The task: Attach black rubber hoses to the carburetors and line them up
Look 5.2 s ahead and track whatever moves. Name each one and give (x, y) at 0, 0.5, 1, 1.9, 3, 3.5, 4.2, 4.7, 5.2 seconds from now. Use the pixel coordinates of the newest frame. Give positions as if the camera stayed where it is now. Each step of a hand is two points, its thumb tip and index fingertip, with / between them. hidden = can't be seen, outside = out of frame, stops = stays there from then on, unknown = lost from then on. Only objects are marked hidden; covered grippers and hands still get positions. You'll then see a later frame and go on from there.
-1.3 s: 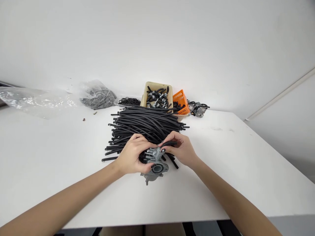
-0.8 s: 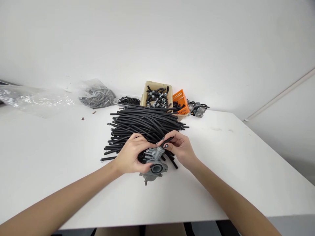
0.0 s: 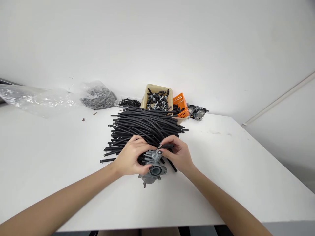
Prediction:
metal cap with black rubber elbow: (162, 148) (162, 149) (162, 148) (161, 156) (162, 156) (160, 156) (162, 153) (161, 156) (161, 158)
left hand: (155, 166)/(157, 151) (153, 165)/(156, 152) (153, 167)/(156, 151) (151, 175)/(156, 153) (151, 177)/(156, 153) stops
right hand: (158, 150)/(161, 145) (161, 157)/(155, 152) (164, 156)/(159, 153) (161, 161)/(152, 149) (159, 162)/(153, 160) (157, 167)/(157, 156) (159, 165)/(158, 155) (157, 167)/(157, 159) (157, 168)/(154, 159)

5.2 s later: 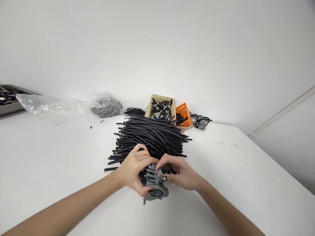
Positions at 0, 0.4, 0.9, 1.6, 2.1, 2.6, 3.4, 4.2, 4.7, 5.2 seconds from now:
grey metal carburetor: (155, 184) (154, 184) (152, 185) (153, 184) (154, 180) (155, 177) (155, 176) (153, 178) (151, 189) (151, 186)
metal cap with black rubber elbow: (164, 170) (163, 166) (163, 167) (164, 166) (165, 161) (165, 162) (164, 160) (166, 163) (163, 168) (166, 162)
left hand: (153, 191)/(160, 165) (153, 190)/(157, 167) (152, 190)/(159, 166) (152, 187)/(159, 165) (154, 184)/(158, 162) (154, 177)/(157, 160) (154, 177)/(157, 160) (153, 179)/(156, 163) (142, 162)/(164, 159) (144, 152)/(164, 171)
right hand: (160, 180)/(157, 170) (162, 176)/(157, 171) (158, 179)/(154, 176) (158, 176)/(153, 171) (168, 161)/(174, 159) (171, 165)/(167, 160) (167, 160)/(160, 157) (159, 168)/(157, 163) (159, 175)/(156, 170) (147, 124)/(146, 123)

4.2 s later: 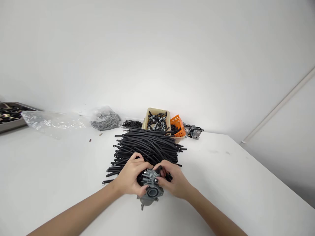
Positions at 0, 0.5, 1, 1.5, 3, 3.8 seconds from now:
grey metal carburetor: (150, 187) (148, 195) (148, 194) (143, 174) (126, 99) (132, 102)
metal cap with black rubber elbow: (162, 172) (159, 175) (161, 170) (150, 150) (117, 53) (129, 56)
long black rubber hose: hidden hidden hidden (165, 123) (223, 121) (230, 147)
left hand: (150, 187)/(153, 173) (140, 169)/(160, 168) (142, 161)/(160, 180) (135, 150)/(150, 154) (95, 75)/(121, 78) (104, 77)/(126, 82)
right hand: (156, 177)/(154, 172) (155, 182)/(152, 177) (145, 135)/(143, 135) (171, 106)/(169, 97) (184, 108)/(176, 113) (160, 119)/(158, 124)

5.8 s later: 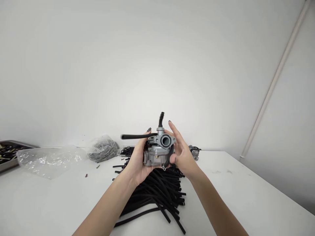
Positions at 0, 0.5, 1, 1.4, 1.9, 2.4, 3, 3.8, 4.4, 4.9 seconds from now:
grey metal carburetor: (158, 149) (150, 140) (149, 139) (148, 140) (147, 140) (152, 142) (154, 145) (157, 147) stops
metal cap with black rubber elbow: (161, 120) (154, 119) (153, 118) (152, 118) (151, 115) (156, 117) (157, 119) (161, 122) stops
long black rubber hose: (148, 136) (157, 143) (158, 142) (157, 141) (155, 142) (157, 143) (159, 146) stops
left hand: (151, 130)/(160, 137) (155, 130)/(146, 126) (153, 130)/(145, 126) (153, 130)/(144, 126) (152, 129)/(144, 126) (155, 131)/(150, 128) (154, 131)/(152, 130) (156, 133)/(155, 132) stops
right hand: (170, 158)/(169, 122) (163, 150)/(161, 128) (168, 148)/(164, 150) (165, 147)/(163, 149) (162, 148)/(162, 146) (160, 147)/(155, 133) (157, 152)/(156, 134) (161, 151)/(158, 132) stops

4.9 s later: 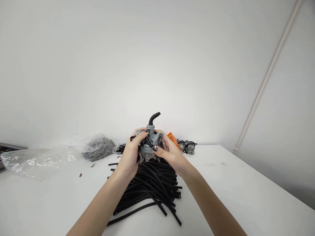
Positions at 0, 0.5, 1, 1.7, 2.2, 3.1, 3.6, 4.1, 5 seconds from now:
grey metal carburetor: (149, 144) (149, 145) (149, 145) hidden (199, 151) (193, 145) (195, 145) (186, 144) (186, 144)
metal cap with black rubber elbow: (153, 118) (153, 119) (153, 119) hidden (193, 141) (191, 139) (190, 138) (181, 136) (180, 137)
long black rubber hose: (150, 144) (150, 143) (150, 144) (206, 115) hidden hidden hidden hidden hidden
left hand: (148, 130)/(149, 129) (149, 131)/(150, 131) (149, 131)/(150, 131) (142, 126)/(145, 122) (138, 124)/(144, 123) (142, 125)/(145, 124) (145, 125)/(147, 125) (146, 126)/(148, 127) (146, 127)/(149, 128)
right hand: (152, 147)/(150, 131) (152, 145)/(151, 132) (150, 148)/(151, 132) (208, 117)/(211, 117) (208, 148)/(212, 145) (199, 147)/(200, 143) (202, 147)/(204, 144) (197, 144)/(198, 142) (199, 143)/(198, 140)

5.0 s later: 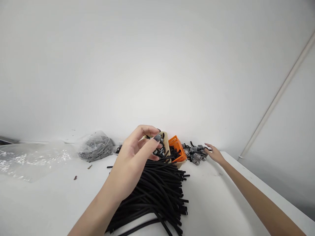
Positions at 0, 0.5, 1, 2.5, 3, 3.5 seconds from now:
left hand: (158, 135)/(160, 135) (162, 137)/(164, 137) (163, 138)/(165, 138) (159, 139)/(161, 138) (163, 140)/(165, 139) (161, 138)/(162, 137)
right hand: (205, 148)/(204, 144) (201, 161)/(195, 149) (195, 161)/(195, 150) (198, 151)/(197, 143) (204, 153)/(208, 146) (206, 145)/(213, 138)

